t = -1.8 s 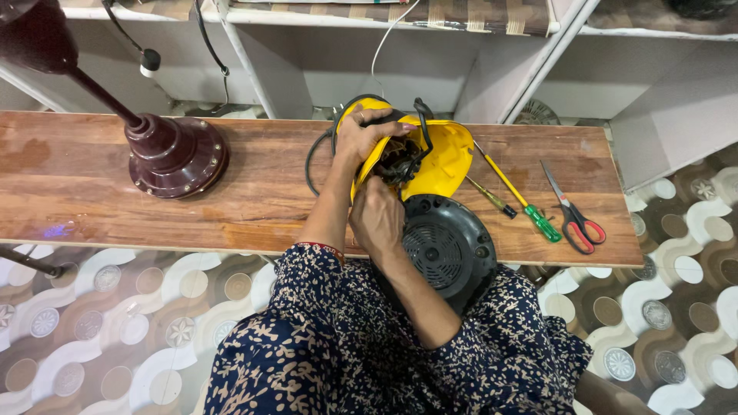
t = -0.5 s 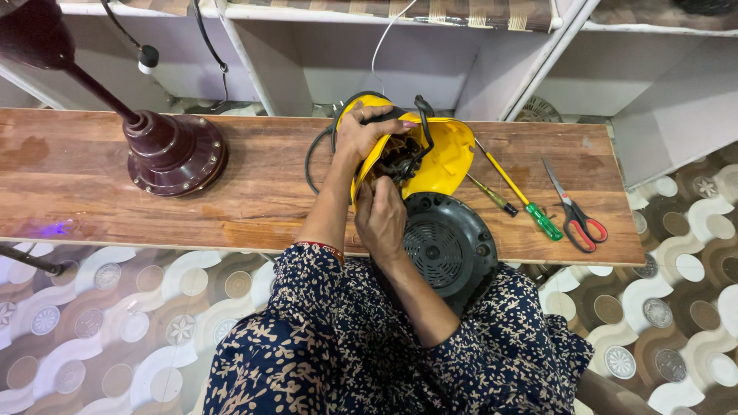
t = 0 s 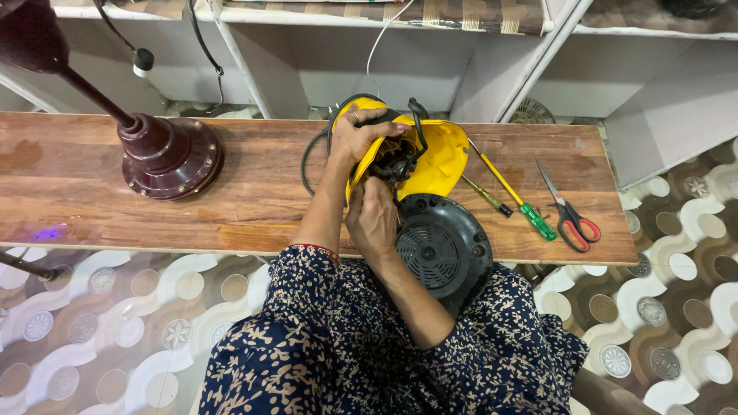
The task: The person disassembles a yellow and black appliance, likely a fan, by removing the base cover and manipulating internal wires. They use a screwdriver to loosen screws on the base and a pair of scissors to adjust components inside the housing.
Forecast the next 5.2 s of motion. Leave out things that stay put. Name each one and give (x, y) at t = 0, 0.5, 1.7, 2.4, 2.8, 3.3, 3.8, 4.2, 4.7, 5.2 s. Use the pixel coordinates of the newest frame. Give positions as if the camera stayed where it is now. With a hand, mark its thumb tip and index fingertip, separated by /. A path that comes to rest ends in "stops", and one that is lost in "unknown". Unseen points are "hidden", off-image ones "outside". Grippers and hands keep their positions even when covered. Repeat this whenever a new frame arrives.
left hand: (393, 130)/(386, 114) (405, 127)/(388, 113) (407, 124)/(390, 111) (406, 124)/(389, 111) (404, 127)/(388, 113) (402, 125)/(389, 109) (398, 126)/(391, 109) (401, 123)/(380, 113) (445, 293)/(445, 262) (424, 323)/(439, 303)
right hand: (357, 186)/(362, 186) (366, 181)/(373, 186) (370, 183)/(376, 179) (370, 191)/(374, 185) (365, 184)/(369, 190) (376, 185)/(374, 191) (504, 193)/(516, 193) (505, 192)/(514, 188) (507, 195)/(511, 190) (503, 194)/(507, 188)

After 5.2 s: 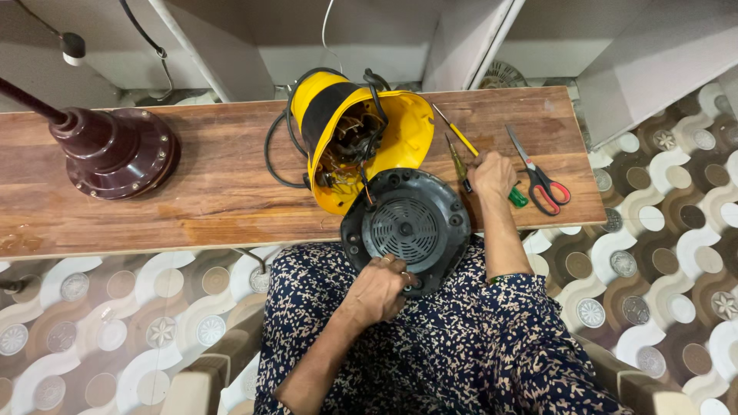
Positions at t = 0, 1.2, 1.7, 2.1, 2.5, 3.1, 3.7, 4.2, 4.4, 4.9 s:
yellow and black appliance housing: (354, 134) (354, 134) (354, 134) (354, 134) (354, 134) (337, 88) stops
black vented base cover: (406, 231) (411, 184) (393, 158) (385, 156) (387, 143) (385, 136) stops
left hand: (398, 303)/(412, 282) (432, 233)/(440, 217) (371, 171)/(367, 154) (353, 189)/(343, 176) (352, 190)/(344, 176) (350, 162)/(333, 130) (355, 160)/(341, 124) (356, 160)/(342, 124) (348, 158)/(333, 126) (349, 157)/(332, 127)
right hand: (473, 167)/(476, 161) (443, 152)/(440, 140) (433, 148)/(440, 126) (433, 135)/(441, 110) (431, 126)/(436, 108) (440, 110)/(439, 103) (439, 111)/(438, 104) (440, 112)/(438, 107) (440, 105)/(438, 102) (439, 101)/(435, 98)

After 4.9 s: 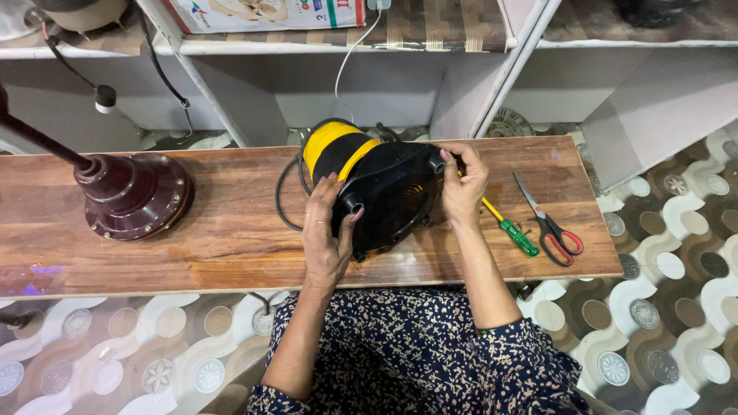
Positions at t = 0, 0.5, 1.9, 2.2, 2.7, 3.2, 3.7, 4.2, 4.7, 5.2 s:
left hand: (355, 210)/(339, 183) (358, 209)/(341, 176) (326, 192)/(316, 159) (317, 197)/(331, 173) (319, 197)/(326, 170) (325, 197)/(328, 171) (325, 196)/(332, 174) (325, 202)/(321, 181) (369, 239)/(326, 180) (374, 226)/(320, 192)
right hand: (445, 152)/(441, 149) (458, 156)/(437, 141) (445, 163)/(434, 148) (439, 160)/(428, 143) (437, 158)/(431, 143) (439, 156)/(431, 144) (436, 155)/(428, 145) (407, 201)/(425, 138) (399, 199)/(429, 151) (397, 210)/(429, 146)

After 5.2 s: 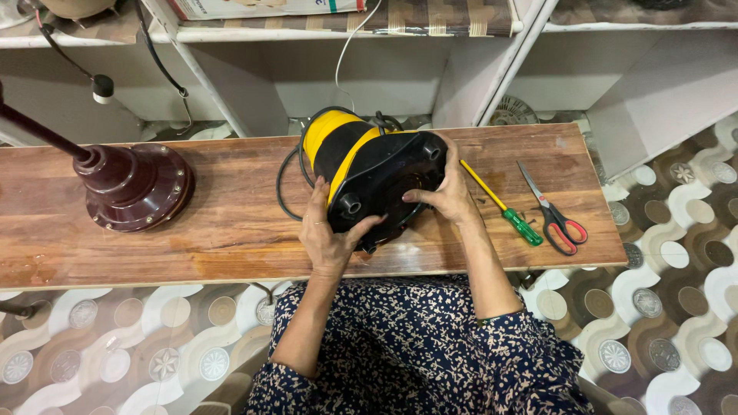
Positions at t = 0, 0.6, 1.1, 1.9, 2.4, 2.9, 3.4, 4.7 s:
yellow and black appliance housing: (343, 143) (343, 142) (344, 141) (336, 135) (345, 127) (349, 127) (354, 128) (342, 134)
black vented base cover: (387, 188) (389, 187) (388, 186) (371, 192) (360, 192) (360, 193) (370, 191) (392, 188)
left hand: (377, 217)/(322, 182) (382, 227)/(333, 173) (380, 224)/(325, 176) (358, 230)/(304, 183) (347, 234)/(333, 202) (350, 230)/(327, 205) (374, 203)/(360, 110) (399, 191)/(401, 130)
right hand: (401, 201)/(433, 135) (406, 196)/(434, 144) (415, 196)/(439, 141) (401, 198)/(421, 152) (391, 192)/(412, 143) (385, 200)/(408, 142) (390, 198)/(413, 144) (479, 198)/(483, 198)

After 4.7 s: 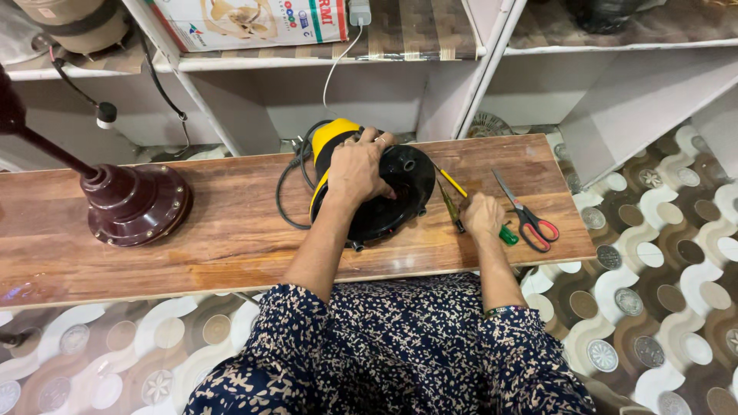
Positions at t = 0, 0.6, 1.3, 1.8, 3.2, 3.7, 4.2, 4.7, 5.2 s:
left hand: (390, 199)/(389, 144) (395, 199)/(396, 143) (407, 202)/(411, 133) (414, 195)/(410, 156) (419, 193)/(411, 152) (412, 193)/(405, 152) (400, 194)/(405, 155) stops
right hand: (465, 205)/(470, 205) (427, 162)/(431, 161) (433, 171)/(436, 167) (435, 181)/(434, 172) (422, 175)/(424, 163) (420, 174)/(423, 159) (425, 178)/(432, 162) (428, 174)/(430, 168) (427, 175)/(430, 172)

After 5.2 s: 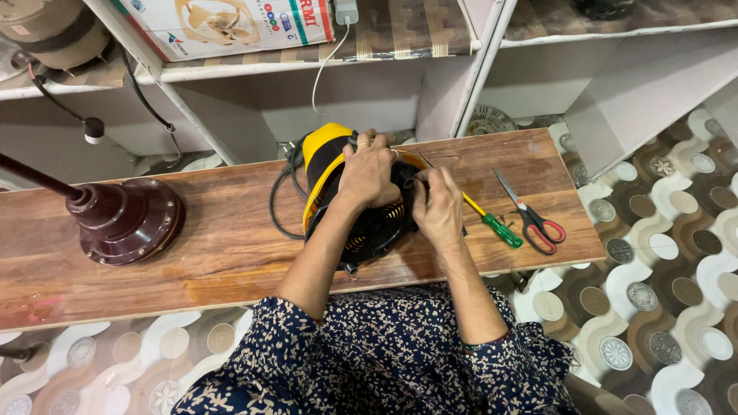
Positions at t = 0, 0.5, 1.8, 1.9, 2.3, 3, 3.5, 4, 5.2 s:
left hand: (391, 196)/(402, 161) (394, 201)/(401, 162) (387, 210)/(387, 165) (387, 209)/(388, 164) (388, 205)/(388, 145) (387, 206)/(387, 158) (387, 206)/(390, 156) (386, 207)/(390, 161) (386, 207)/(389, 151)
right hand: (419, 181)/(422, 178) (419, 181)/(425, 173) (451, 200)/(448, 182) stops

